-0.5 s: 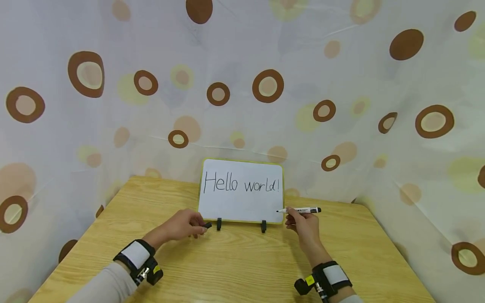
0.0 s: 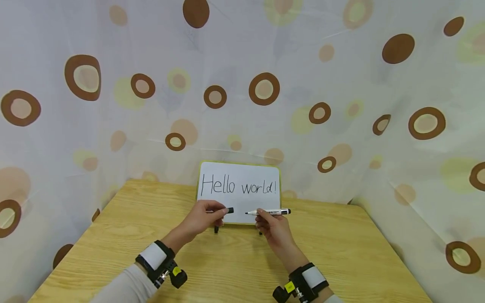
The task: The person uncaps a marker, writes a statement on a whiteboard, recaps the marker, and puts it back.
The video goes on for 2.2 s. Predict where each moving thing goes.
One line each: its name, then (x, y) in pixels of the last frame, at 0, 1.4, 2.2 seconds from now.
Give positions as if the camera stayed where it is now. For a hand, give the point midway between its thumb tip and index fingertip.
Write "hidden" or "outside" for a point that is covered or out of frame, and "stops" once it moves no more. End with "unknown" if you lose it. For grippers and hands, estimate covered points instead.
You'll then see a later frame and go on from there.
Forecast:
white marker with black end: (269, 212) (261, 211) (264, 231)
black marker cap: (228, 210) (237, 213) (251, 223)
left hand: (234, 210) (243, 212) (221, 204)
right hand: (263, 208) (252, 208) (258, 228)

